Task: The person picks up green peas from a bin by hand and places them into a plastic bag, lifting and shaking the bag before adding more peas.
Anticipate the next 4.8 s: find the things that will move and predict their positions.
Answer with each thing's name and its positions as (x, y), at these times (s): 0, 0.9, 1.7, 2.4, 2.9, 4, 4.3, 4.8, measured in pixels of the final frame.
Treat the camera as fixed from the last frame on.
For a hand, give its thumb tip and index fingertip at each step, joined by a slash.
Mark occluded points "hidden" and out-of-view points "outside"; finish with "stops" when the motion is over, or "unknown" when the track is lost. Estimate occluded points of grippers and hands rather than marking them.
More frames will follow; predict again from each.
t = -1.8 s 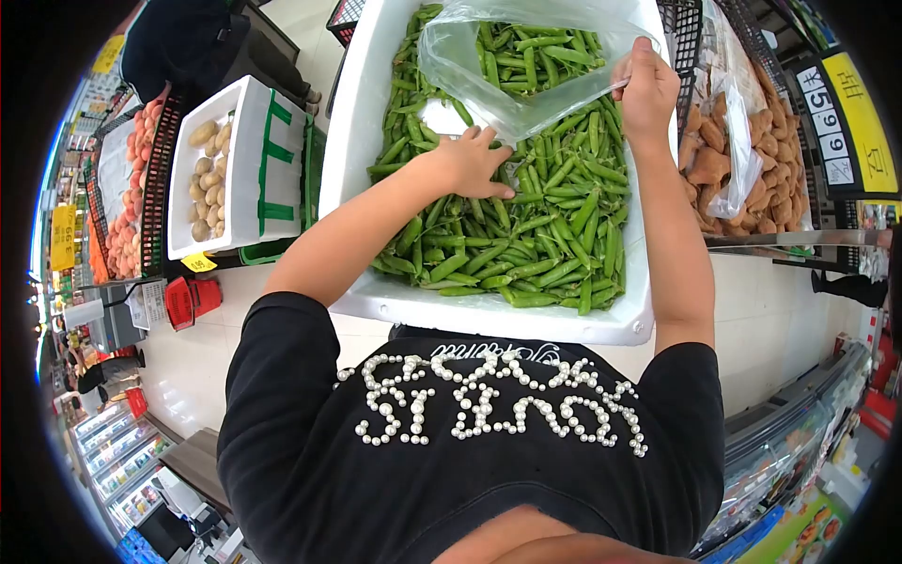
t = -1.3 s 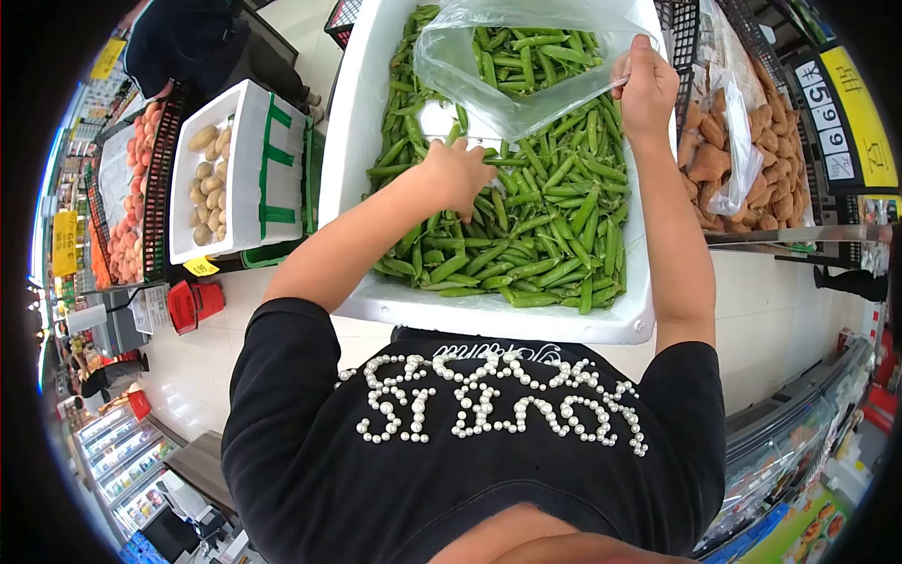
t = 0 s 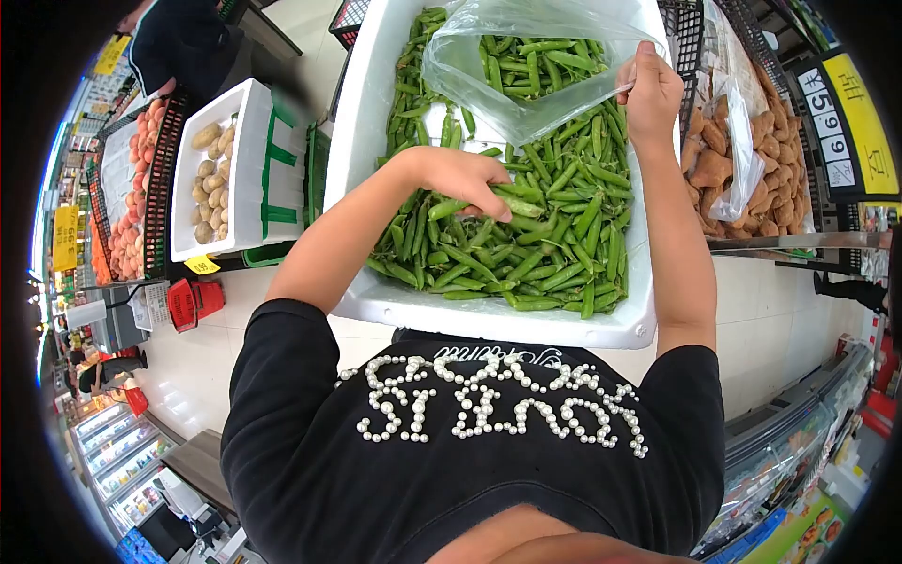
clear plastic bag: (527, 65) (544, 39) (521, 55) stops
left hand: (504, 220)/(486, 216) (540, 34)/outside (502, 186)/(502, 157) (483, 168)/(487, 156) (487, 166)/(498, 167) (472, 189)/(488, 181) (474, 189)/(487, 184) (485, 202)/(494, 190)

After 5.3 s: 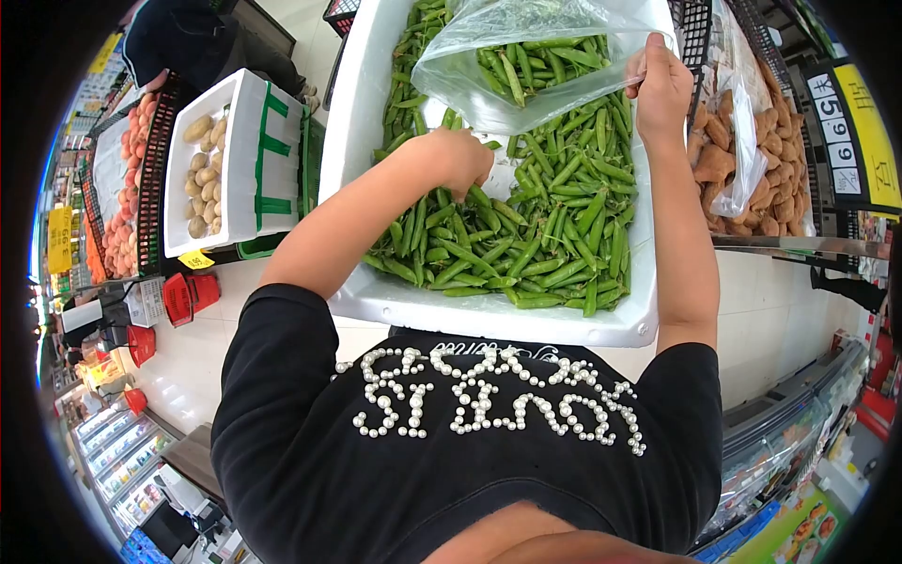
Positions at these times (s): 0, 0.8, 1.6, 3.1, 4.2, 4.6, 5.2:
clear plastic bag: (523, 54) (524, 52) (523, 53) (524, 51) (569, 36) (576, 31) (546, 39)
handful of green pea pods: (475, 192) (482, 186) hidden (538, 161) hidden hidden hidden
left hand: (454, 202)/(475, 181) (467, 200)/(480, 177) (468, 219)/(500, 192) (537, 197)/(551, 180) (561, 25)/(585, 8) outside (559, 247)/(599, 192)

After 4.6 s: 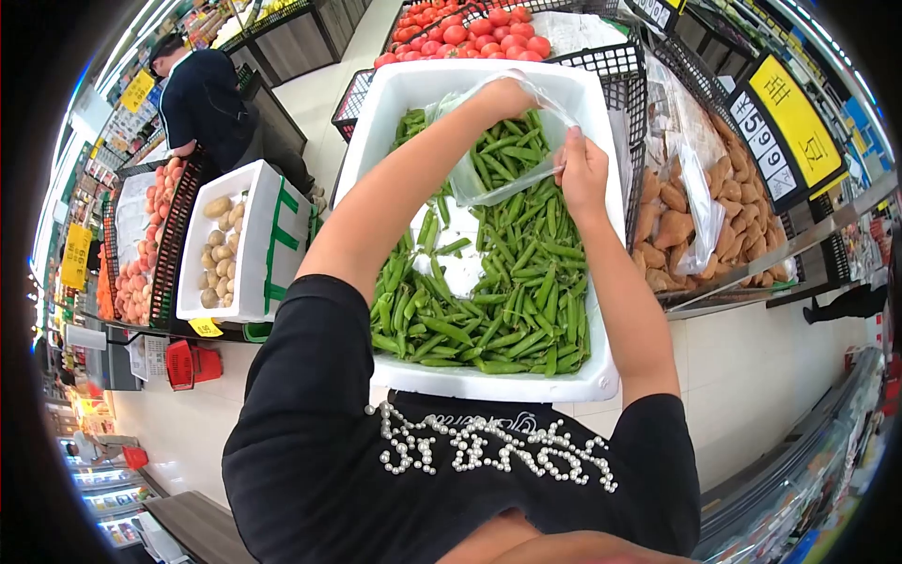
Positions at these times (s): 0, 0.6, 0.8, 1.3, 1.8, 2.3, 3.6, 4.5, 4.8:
clear plastic bag: (505, 137) (486, 147) (488, 155) (484, 155) (485, 152) (482, 151) (500, 137) (486, 141) (485, 145)
left hand: (538, 97)/(535, 86) (516, 317)/(543, 265) (517, 344)/(556, 284) (520, 370)/(549, 344) (517, 354)/(551, 336) (532, 335)/(558, 307) (506, 128)/(495, 87) (321, 334)/(318, 338) (411, 363)/(409, 367)
right hand: (574, 127)/(561, 162) (569, 131)/(558, 166) (566, 136)/(556, 170) (559, 140)/(553, 175) (553, 140)/(550, 173) (552, 141)/(553, 171) (577, 131)/(564, 164) (566, 131)/(556, 166) (567, 135)/(560, 172)

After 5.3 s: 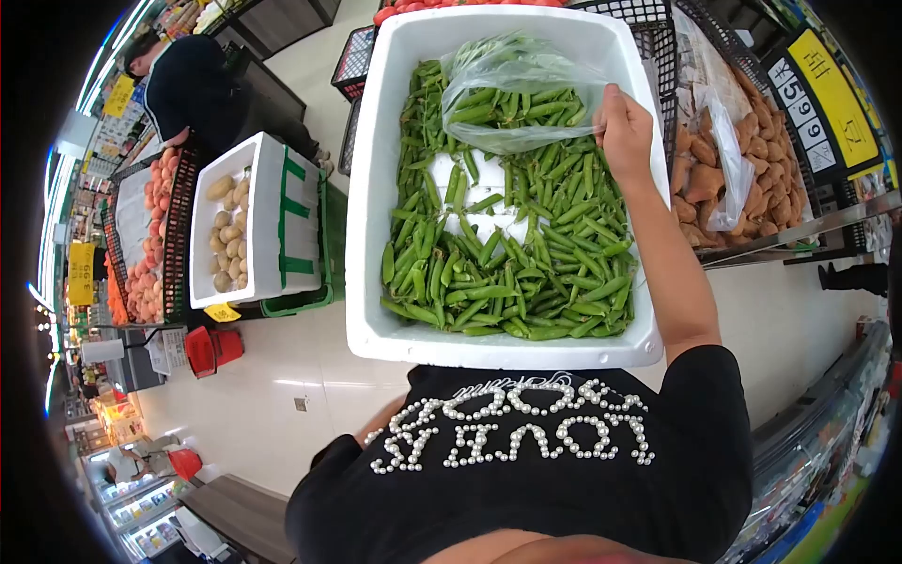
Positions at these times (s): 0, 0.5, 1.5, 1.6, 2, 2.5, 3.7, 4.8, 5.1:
clear plastic bag: (521, 93) (528, 105) (515, 99) (514, 98) (513, 101) (513, 97) (512, 92) (542, 104) (532, 101)
left hand: (425, 371)/(423, 369) (476, 202)/(461, 187) (475, 181)/(493, 169) (474, 183)/(491, 171) (471, 190)/(490, 179) (468, 183)/(494, 166) (510, 170)/(527, 162) (557, 58)/(557, 46) (514, 87)/(518, 69)

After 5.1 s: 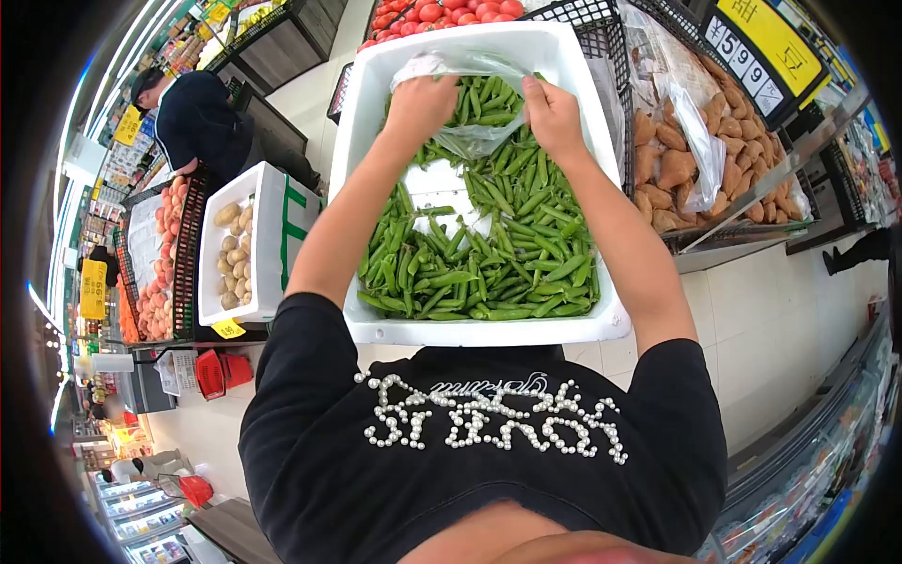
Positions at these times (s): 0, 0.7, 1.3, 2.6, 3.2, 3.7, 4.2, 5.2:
handful of green pea pods: hidden hidden hidden hidden hidden (467, 191) (474, 181) (433, 115)
left hand: (456, 93)/(457, 78) (481, 209)/(495, 194) (439, 122)/(436, 115) (469, 223)/(489, 179) (462, 215)/(484, 196) (457, 204)/(468, 194) (473, 195)/(485, 182) (433, 117)/(434, 103)

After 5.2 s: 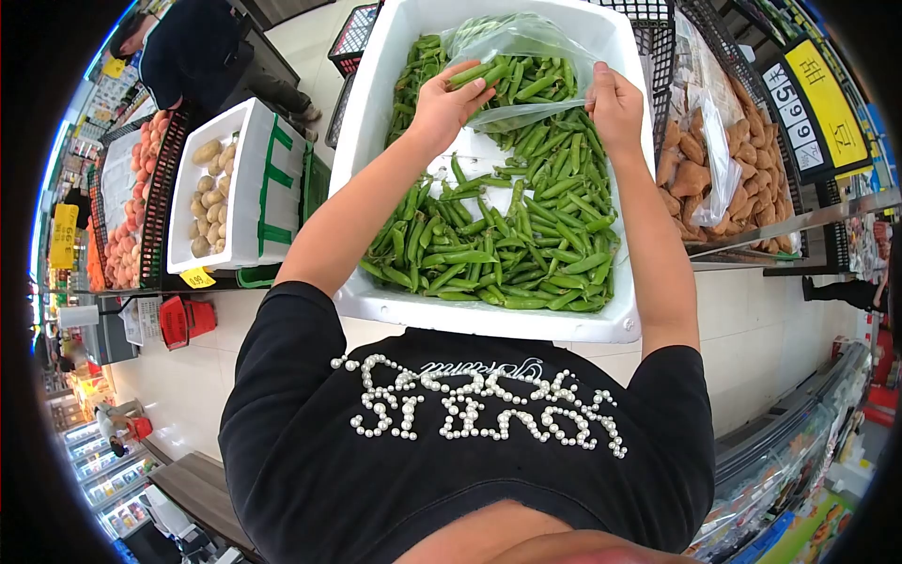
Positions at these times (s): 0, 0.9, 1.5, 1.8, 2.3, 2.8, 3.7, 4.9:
clear plastic bag: (519, 70) (523, 71) (508, 70) (507, 70) (508, 70) (509, 68) (516, 47) outside
handful of green pea pods: hidden hidden hidden (482, 177) (483, 145) (499, 150) hidden hidden
left hand: (480, 76)/(480, 61) (564, 79)/(574, 74) (471, 203)/(478, 171) (468, 190)/(466, 173) (501, 119)/(507, 139) (510, 131)/(527, 157) (481, 90)/(503, 51) outside
right hand: (599, 66)/(590, 96) (602, 68)/(591, 98) (604, 66)/(594, 98) (603, 66)/(594, 98) (602, 66)/(592, 99) (599, 66)/(591, 98) (589, 68)/(589, 100) outside

